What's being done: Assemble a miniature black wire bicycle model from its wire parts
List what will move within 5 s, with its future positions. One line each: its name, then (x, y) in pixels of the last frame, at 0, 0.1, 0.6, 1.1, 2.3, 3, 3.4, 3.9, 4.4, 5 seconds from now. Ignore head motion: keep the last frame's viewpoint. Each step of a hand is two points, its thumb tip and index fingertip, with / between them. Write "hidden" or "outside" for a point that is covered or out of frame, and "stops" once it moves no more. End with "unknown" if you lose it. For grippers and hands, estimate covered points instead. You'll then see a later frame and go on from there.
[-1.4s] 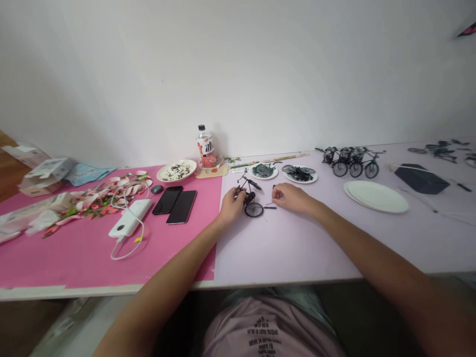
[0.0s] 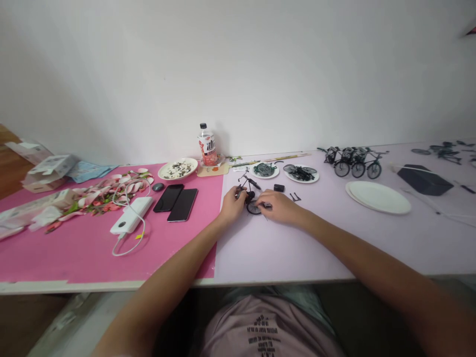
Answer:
right hand: (261, 207)/(254, 209) (261, 208)/(254, 210) (256, 205)/(255, 206) (255, 206)/(252, 201) (257, 208)/(253, 201) (257, 208)/(252, 199) (256, 209)/(252, 199) (256, 209)/(253, 205) (255, 209)/(255, 206) (255, 210)/(256, 208)

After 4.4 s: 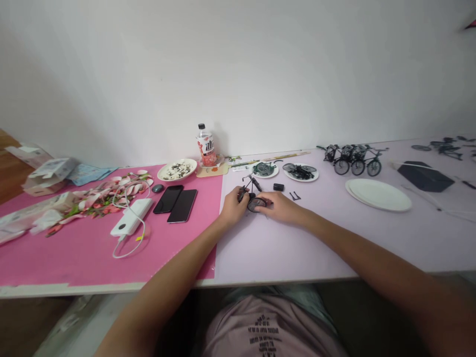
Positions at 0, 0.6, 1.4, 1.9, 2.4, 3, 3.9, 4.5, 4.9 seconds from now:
black miniature spoked wheel: (257, 204) (257, 205) (257, 204) (257, 205) (257, 205) (259, 203) (262, 194) stops
left hand: (246, 194)/(249, 193) (247, 194)/(249, 193) (247, 194)/(249, 194) (247, 194)/(249, 194) (247, 194)/(250, 194) (245, 190)/(244, 187) stops
right hand: (255, 209)/(254, 206) (255, 209)/(256, 207) (255, 210)/(258, 209) (255, 210)/(259, 210) (255, 209)/(258, 209) (259, 204)/(254, 203) (259, 195)/(260, 193) (258, 195)/(260, 191) (261, 192)/(259, 189)

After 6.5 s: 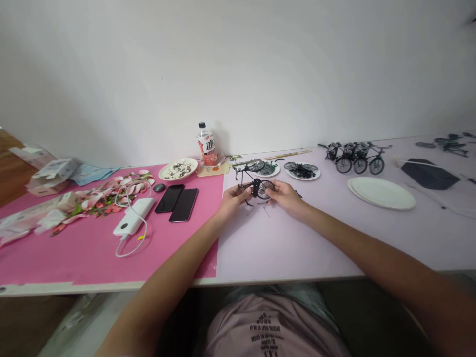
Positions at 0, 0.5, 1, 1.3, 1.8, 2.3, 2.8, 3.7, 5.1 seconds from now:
black miniature bicycle frame with front wheel: (249, 179) (247, 182) (248, 182) (248, 182) (251, 184) (250, 185) (249, 184) (244, 180) (239, 180)
black miniature spoked wheel: (265, 189) (260, 194) (260, 194) (260, 194) (260, 199) (259, 200) (259, 198) (256, 192) (251, 190)
left hand: (251, 189)/(251, 184) (257, 196)/(253, 186) (259, 198)/(253, 186) (259, 198)/(253, 187) (261, 202)/(256, 190) (261, 203)/(256, 190) (261, 200)/(256, 190) (253, 188)/(251, 185) (248, 186)/(244, 184)
right hand: (261, 192)/(263, 187) (260, 194)/(259, 191) (260, 195)/(260, 192) (260, 195)/(259, 193) (260, 200)/(261, 198) (261, 200)/(260, 199) (260, 197)/(259, 196) (267, 189)/(263, 188) (264, 197)/(258, 201)

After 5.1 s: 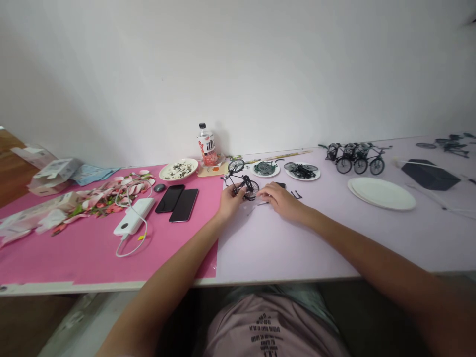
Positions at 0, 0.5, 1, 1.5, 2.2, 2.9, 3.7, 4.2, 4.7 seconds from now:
black miniature bicycle frame with front wheel: (239, 180) (241, 181) (240, 179) (244, 181) (247, 180) (249, 181) (242, 179) (239, 177) (243, 179)
left hand: (248, 186)/(244, 185) (249, 186)/(246, 185) (249, 186)/(246, 184) (253, 188)/(249, 185) (256, 190)/(252, 185) (258, 192)/(256, 188) (258, 193)/(249, 182) (253, 190)/(243, 180) (259, 194)/(249, 183)
right hand: (264, 197)/(258, 201) (260, 196)/(257, 200) (259, 198)/(256, 200) (258, 201)/(253, 203) (259, 201)/(256, 197) (259, 196)/(264, 187) (285, 166)/(288, 165) (274, 197)/(270, 198) (273, 197)/(273, 201)

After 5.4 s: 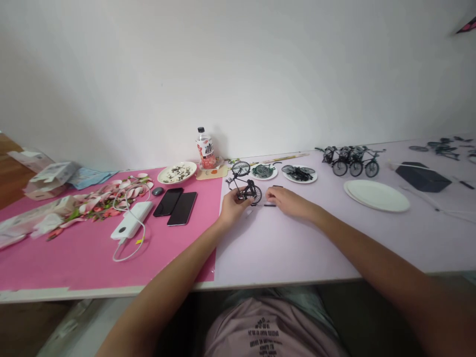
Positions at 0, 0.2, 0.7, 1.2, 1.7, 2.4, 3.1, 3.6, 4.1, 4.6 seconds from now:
right hand: (271, 198)/(270, 203) (266, 195)/(265, 197) (262, 196)/(265, 196) stops

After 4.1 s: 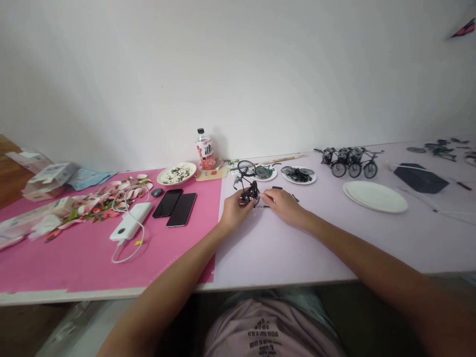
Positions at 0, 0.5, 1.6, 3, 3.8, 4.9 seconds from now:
right hand: (261, 195)/(270, 205) (260, 198)/(264, 201) (260, 198)/(267, 206) (260, 195)/(267, 206) (258, 197)/(259, 201) (257, 198)/(256, 201)

